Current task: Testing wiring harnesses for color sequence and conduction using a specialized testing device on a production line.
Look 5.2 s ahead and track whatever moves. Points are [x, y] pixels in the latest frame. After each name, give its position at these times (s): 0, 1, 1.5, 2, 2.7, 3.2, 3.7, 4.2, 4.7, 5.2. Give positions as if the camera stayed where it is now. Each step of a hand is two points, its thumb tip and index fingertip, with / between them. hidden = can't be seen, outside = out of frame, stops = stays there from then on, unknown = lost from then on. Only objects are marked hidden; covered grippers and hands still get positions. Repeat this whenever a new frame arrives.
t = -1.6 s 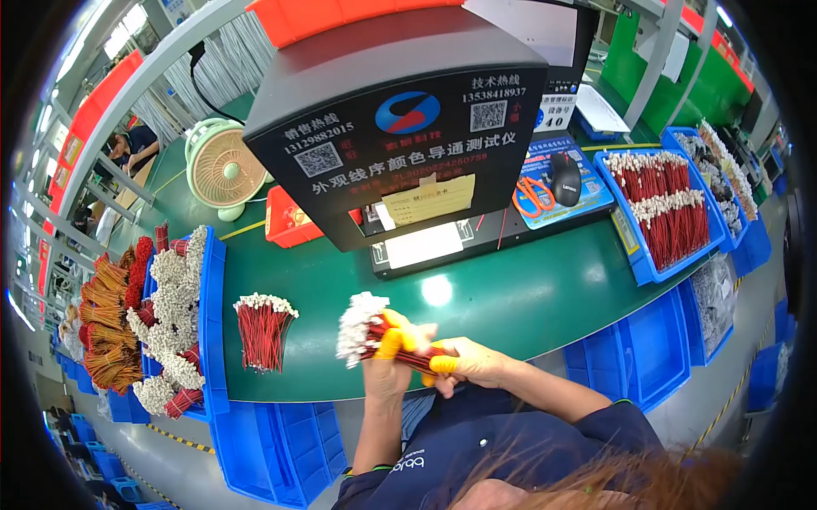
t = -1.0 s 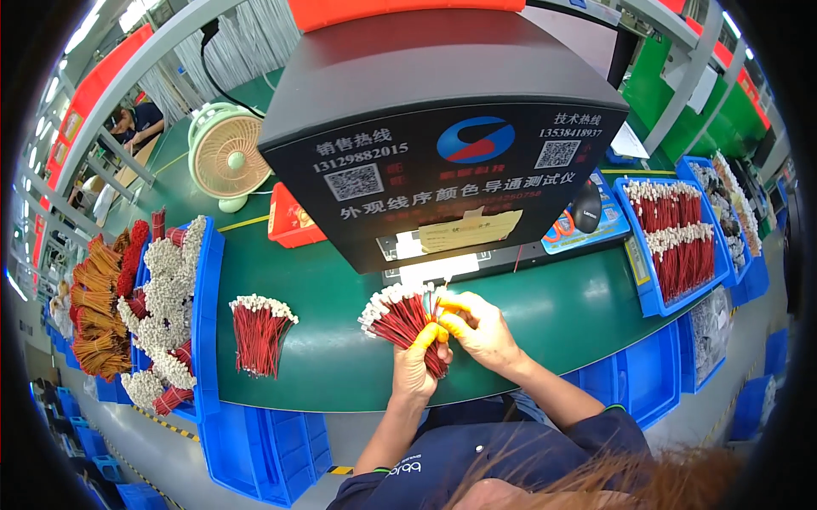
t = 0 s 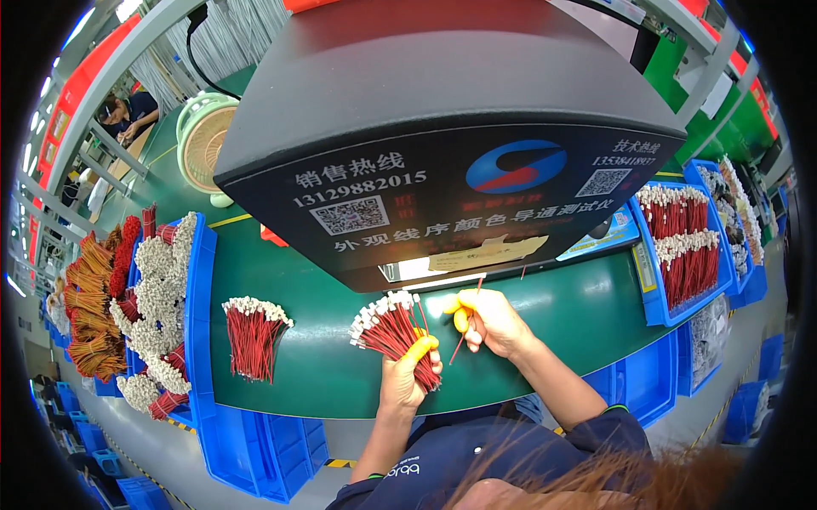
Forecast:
single red wire with white connector: [466, 321] [459, 323] [476, 321] [449, 338] stops
single red wire with white connector: [425, 324] [430, 324] [462, 327] [462, 327] [475, 326] hidden hidden hidden hidden hidden
single red wire with white connector: hidden hidden [422, 324] [415, 324] [458, 324] hidden hidden hidden hidden hidden
single red wire with white connector: hidden hidden hidden hidden hidden hidden [466, 324] [453, 335] [472, 375] hidden
single red wire with white connector: hidden hidden hidden hidden hidden hidden [418, 329] [428, 325] [443, 335] [476, 325]
right hand: [461, 296]/[449, 311] [436, 313]/[430, 324] [451, 296]/[454, 316] [455, 293]/[448, 306] [454, 290]/[452, 306] [434, 329]/[426, 329] [454, 287]/[447, 302] [437, 321]/[433, 330] [447, 336]/[443, 351] [456, 288]/[451, 308]

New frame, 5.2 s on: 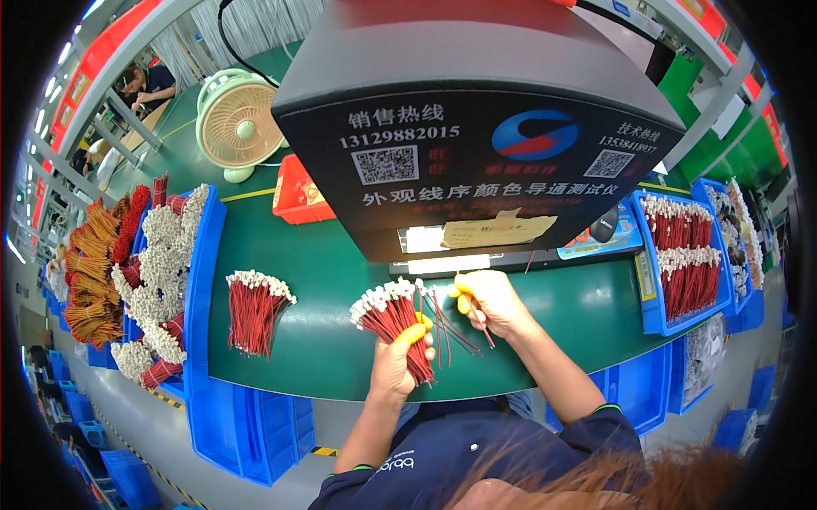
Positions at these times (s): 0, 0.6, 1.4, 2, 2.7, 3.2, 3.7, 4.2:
single red wire with white connector: [477, 315] [455, 305] hidden hidden hidden hidden hidden hidden
right hand: [461, 277]/[455, 296] [450, 288]/[443, 300] [432, 309]/[430, 307] [435, 315]/[435, 316] [437, 316]/[440, 306] [445, 298]/[447, 297] [438, 306]/[432, 298] [460, 272]/[456, 284]

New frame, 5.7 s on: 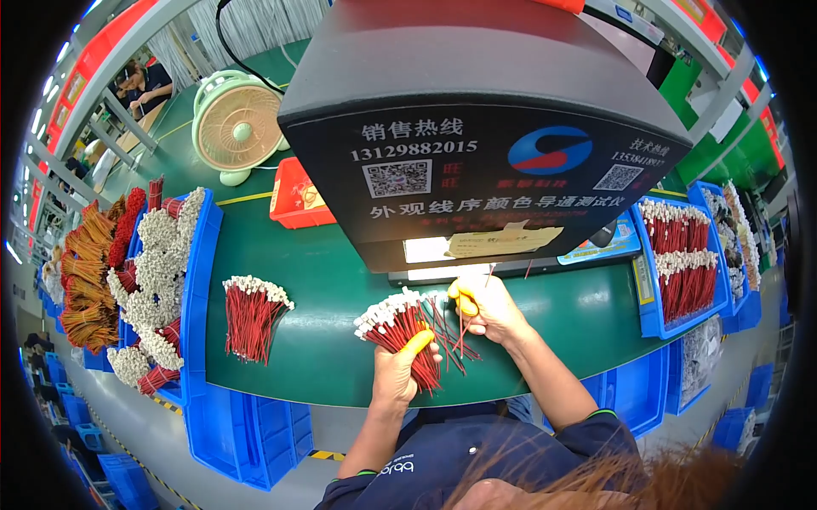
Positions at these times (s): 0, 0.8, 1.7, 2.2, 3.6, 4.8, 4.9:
bundle of red wires with white connectors: [400, 331] [408, 329] [408, 331] [402, 329] [402, 332] [350, 346] [350, 342]
left hand: [425, 334]/[420, 324] [435, 329]/[430, 318] [430, 330]/[428, 320] [428, 330]/[425, 321] [428, 328]/[425, 322] [377, 341]/[375, 335] [380, 340]/[378, 333]
right hand: [460, 283]/[456, 298] [447, 299]/[440, 313] [446, 300]/[442, 309] [446, 303]/[450, 297] [446, 293]/[451, 307] [433, 326]/[448, 321] [436, 323]/[450, 319]

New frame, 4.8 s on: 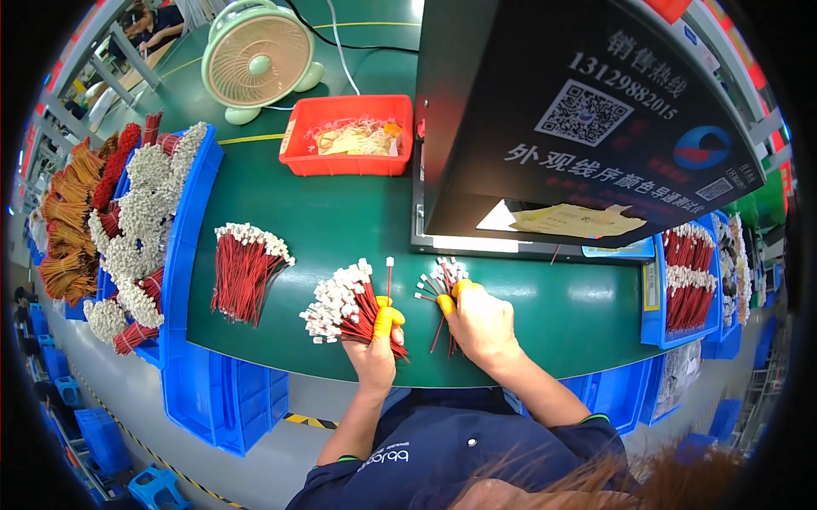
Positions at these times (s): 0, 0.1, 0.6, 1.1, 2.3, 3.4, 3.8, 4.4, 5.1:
bundle of red wires with white connectors: [355, 312] [355, 309] [359, 302] [361, 288] [383, 296] [406, 301] stops
single red wire with white connector: [456, 306] [455, 304] [482, 298] [485, 284] hidden hidden hidden hidden hidden
single red wire with white connector: [389, 291] [391, 289] [393, 283] [387, 273] [411, 289] hidden hidden hidden hidden
left hand: [386, 310]/[384, 303] [389, 309]/[387, 302] [388, 305]/[390, 301] [390, 294]/[394, 286] [414, 298]/[414, 296] [434, 308]/[434, 301] [440, 309]/[440, 301] [432, 308]/[427, 297] [436, 307]/[432, 299]
right hand: [445, 300]/[462, 297] [448, 297]/[463, 295] [480, 275]/[482, 285] [485, 273]/[490, 280] [467, 299]/[478, 298] [477, 293]/[466, 303] [476, 288]/[474, 280] [476, 268]/[467, 285] [470, 266]/[463, 288]

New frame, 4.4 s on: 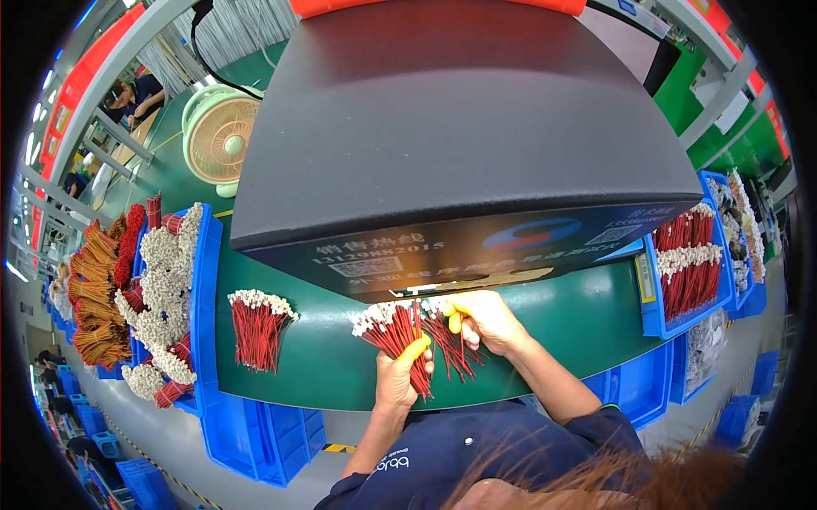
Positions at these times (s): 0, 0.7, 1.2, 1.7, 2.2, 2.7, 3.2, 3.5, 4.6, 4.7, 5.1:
right hand: [456, 300]/[451, 315] [450, 298]/[449, 319] [443, 313]/[442, 319] [438, 321]/[433, 326] [449, 312]/[453, 321] [460, 296]/[451, 310] [443, 311]/[441, 321] [456, 297]/[459, 313] [454, 300]/[453, 315] [461, 293]/[458, 311] [449, 314]/[450, 309]

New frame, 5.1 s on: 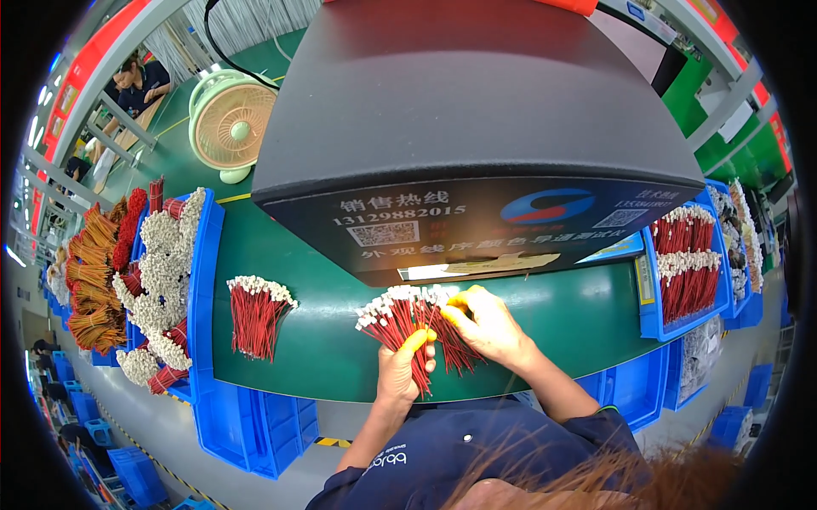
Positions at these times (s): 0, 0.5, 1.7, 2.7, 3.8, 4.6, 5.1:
right hand: [450, 307]/[450, 302] [460, 286]/[454, 302] [458, 280]/[445, 309] [459, 284]/[455, 302] [439, 309]/[438, 313] [461, 301]/[458, 317] [464, 286]/[456, 295]

